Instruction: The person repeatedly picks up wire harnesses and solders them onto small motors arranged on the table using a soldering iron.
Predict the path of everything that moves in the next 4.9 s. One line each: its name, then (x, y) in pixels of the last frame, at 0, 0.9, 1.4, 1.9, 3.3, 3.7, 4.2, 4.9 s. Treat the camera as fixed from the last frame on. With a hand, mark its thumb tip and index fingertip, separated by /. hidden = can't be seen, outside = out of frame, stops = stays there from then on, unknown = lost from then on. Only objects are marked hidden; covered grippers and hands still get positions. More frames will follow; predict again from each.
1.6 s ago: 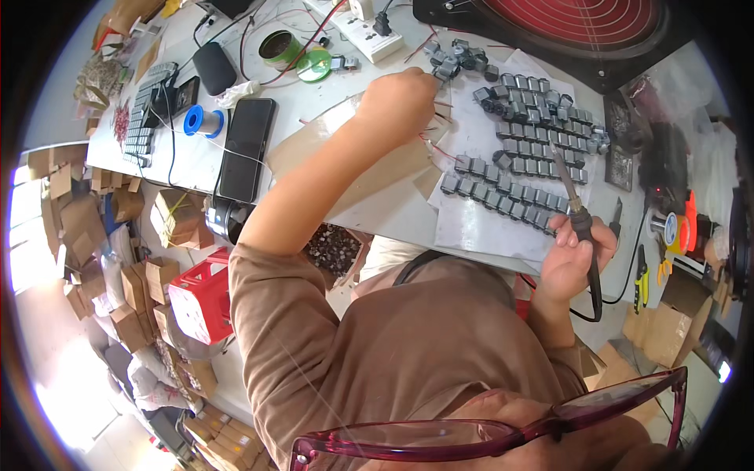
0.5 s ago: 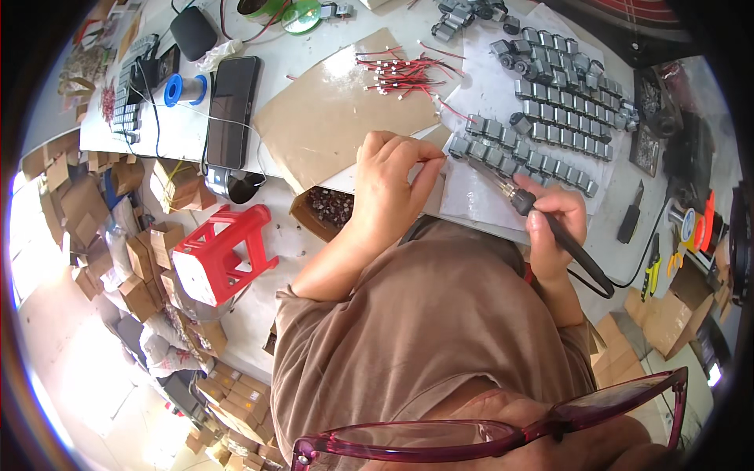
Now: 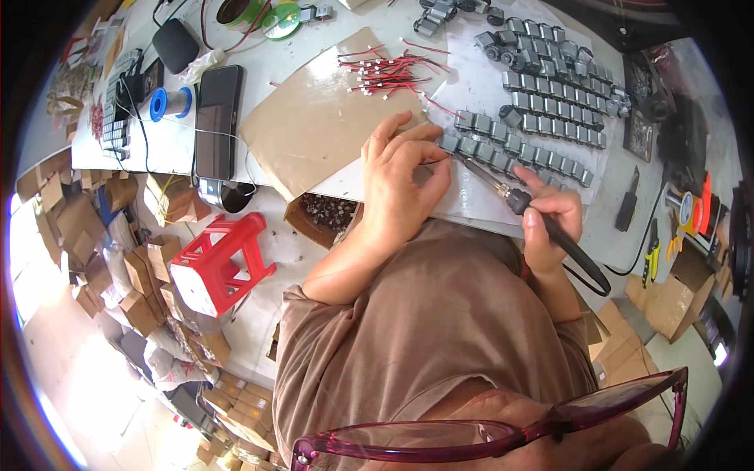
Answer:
black soldering iron: (518, 201) (515, 200) (519, 202) (526, 191) (506, 184) (517, 185) (546, 190) (547, 199)
red and black wire harness: (439, 106) (439, 106) (439, 106) (439, 106) (439, 106) (439, 106) (439, 108) (453, 166)
left hand: (441, 164)/(439, 156) (439, 163)/(436, 156) (440, 164)/(436, 156) (439, 165)/(437, 156) (427, 161)/(427, 156) (429, 161)/(428, 157) (424, 125)/(436, 113) (448, 173)/(450, 165)
right hand: (527, 205)/(541, 203) (527, 207)/(538, 203) (528, 211)/(542, 204) (537, 200)/(549, 195) (516, 186)/(531, 187) (527, 188)/(540, 188) (561, 194)/(569, 195) (562, 201)/(571, 200)

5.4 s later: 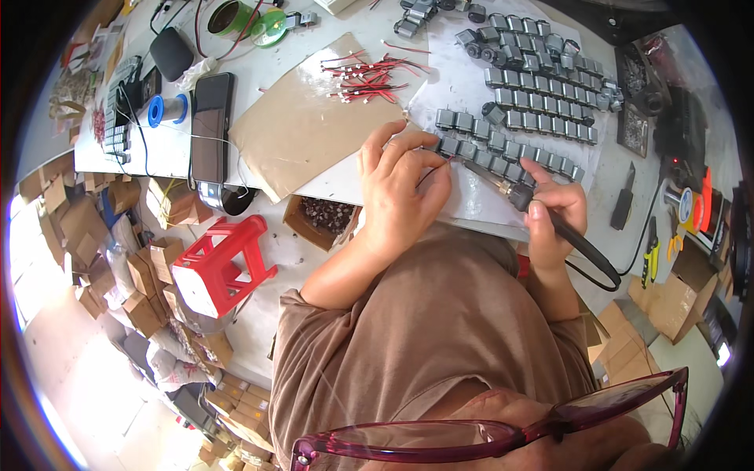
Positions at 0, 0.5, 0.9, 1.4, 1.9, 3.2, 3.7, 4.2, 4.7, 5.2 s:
black soldering iron: (522, 197) (517, 197) (523, 198) (526, 196) (526, 184) (532, 183) (538, 181) (545, 183) (538, 201) (526, 197)
red and black wire harness: (405, 48) (405, 48) (405, 48) (405, 48) (405, 48) (405, 48) (405, 48) (433, 36) (430, 162) (435, 170)
left hand: (436, 168)/(437, 161) (436, 169)/(437, 162) (436, 169)/(438, 162) (437, 169)/(438, 164) (433, 167)/(434, 164) (429, 163)/(429, 157) (374, 91)/(381, 80) (409, 56)/(416, 49) (436, 164)/(438, 156) (443, 164)/(444, 158)
right hand: (532, 199)/(544, 201) (528, 201)/(540, 202) (533, 201)/(545, 201) (543, 199)/(550, 201) (539, 184)/(549, 185) (545, 185)/(555, 187) (556, 186)/(563, 186) (561, 187)/(569, 187) (553, 205)/(562, 205) (536, 201)/(548, 199)

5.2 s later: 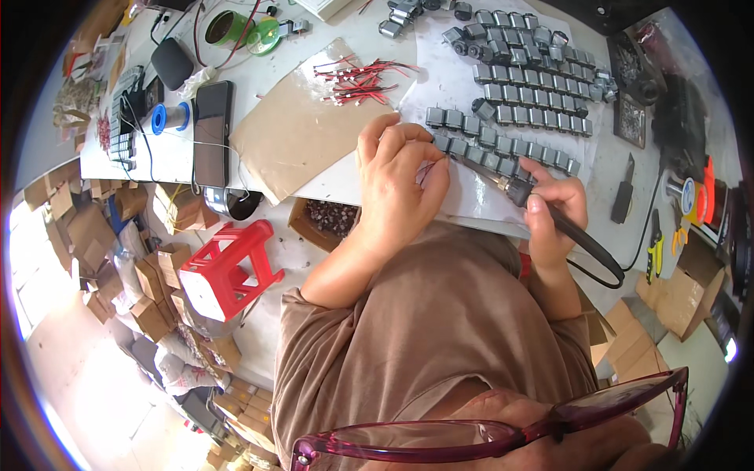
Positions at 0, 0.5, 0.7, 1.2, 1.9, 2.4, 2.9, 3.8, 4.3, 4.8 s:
black soldering iron: (520, 192) (513, 193) (528, 194) (533, 198) (522, 202) (526, 206) (539, 204) (557, 204) (536, 209) (526, 208)
red and black wire harness: (428, 168) (428, 168) (429, 168) (428, 177) (446, 179) hidden hidden (444, 179) stops
red and black wire harness: hidden hidden hidden hidden hidden hidden hidden (324, 67) (444, 170) (436, 172)
left hand: (436, 162)/(436, 156) (438, 163)/(437, 156) (439, 164)/(436, 155) (438, 163)/(439, 156) (448, 167)/(451, 161) unknown
right hand: (530, 196)/(542, 193) (522, 196)/(535, 196) (536, 200)/(548, 198) (542, 207)/(553, 204) (531, 208)/(542, 204) (534, 212)/(546, 210) (550, 212)/(560, 211) (572, 211)/(578, 211) (547, 215)/(557, 214) (534, 215)/(546, 211)

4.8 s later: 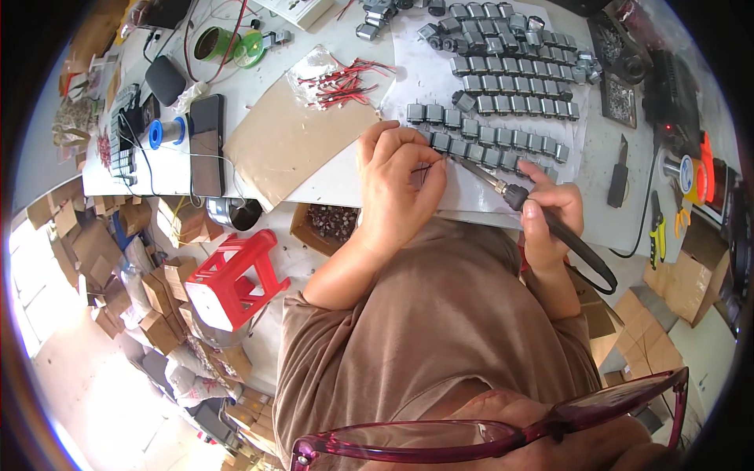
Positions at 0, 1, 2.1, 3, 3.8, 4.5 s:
black soldering iron: (516, 197) (524, 198) (520, 202) (543, 198) (555, 194) (557, 193)
red and black wire harness: (423, 168) hidden (440, 177) (446, 179) stops
right hand: (525, 203)/(537, 199) (533, 203)/(545, 202) (529, 209)/(542, 206) (558, 206)/(565, 204) (570, 200)/(574, 200) (571, 200)/(577, 198)

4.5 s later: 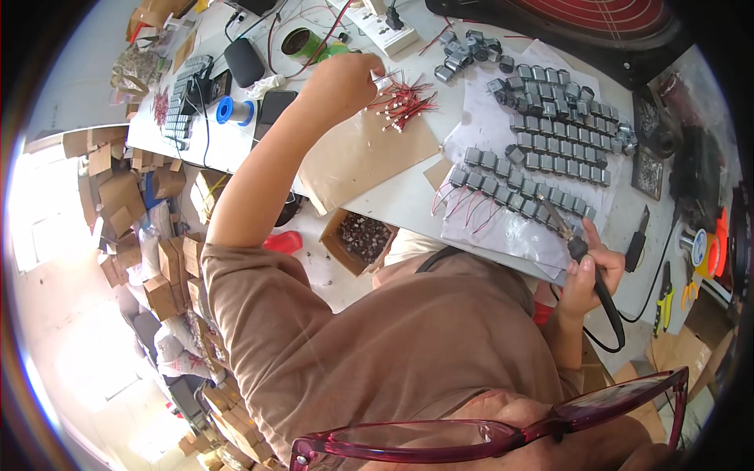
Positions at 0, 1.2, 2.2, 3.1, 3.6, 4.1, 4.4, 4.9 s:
black soldering iron: (578, 248) (558, 254) (559, 252) (564, 258) (563, 258) (556, 256) (558, 258) (566, 259)
red and black wire harness: (383, 78) (484, 217) (488, 218) (513, 217) (496, 224) stops
left hand: (372, 82)/(379, 72) (492, 211)/(495, 208) (495, 211)/(497, 208) (499, 214)/(507, 208) stops
right hand: (590, 256)/(595, 256) (565, 261)/(575, 261) (566, 259)/(575, 259) (573, 264)/(583, 266) (570, 264)/(580, 266) (562, 263)/(574, 263) (564, 265)/(576, 266) (576, 265)/(583, 266)

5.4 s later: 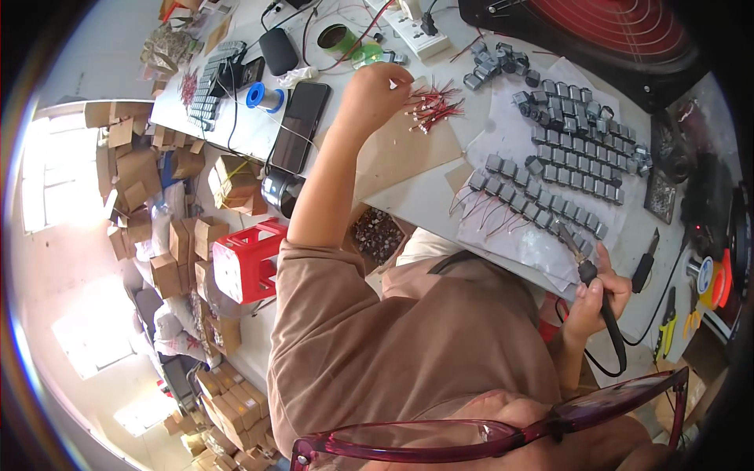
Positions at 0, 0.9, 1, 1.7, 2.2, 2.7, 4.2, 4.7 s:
black soldering iron: (588, 272) (592, 271) (591, 272) (589, 276) (585, 275) (582, 281) (573, 280) (573, 280)
red and black wire harness: (408, 86) (438, 102) (461, 129) (507, 210) (523, 220) (530, 232) stops
left hand: (407, 87)/(407, 80) (433, 108)/(437, 102) (449, 124)/(455, 118) (500, 211)/(502, 197) (516, 221)/(523, 215) (519, 234)/(525, 230) stops
right hand: (599, 281)/(603, 280) (604, 279)/(606, 280) (604, 279)/(606, 281) (601, 283)/(606, 284) (595, 282)/(601, 285) (590, 287)/(597, 290) (576, 288)/(587, 290) (578, 287)/(588, 289)

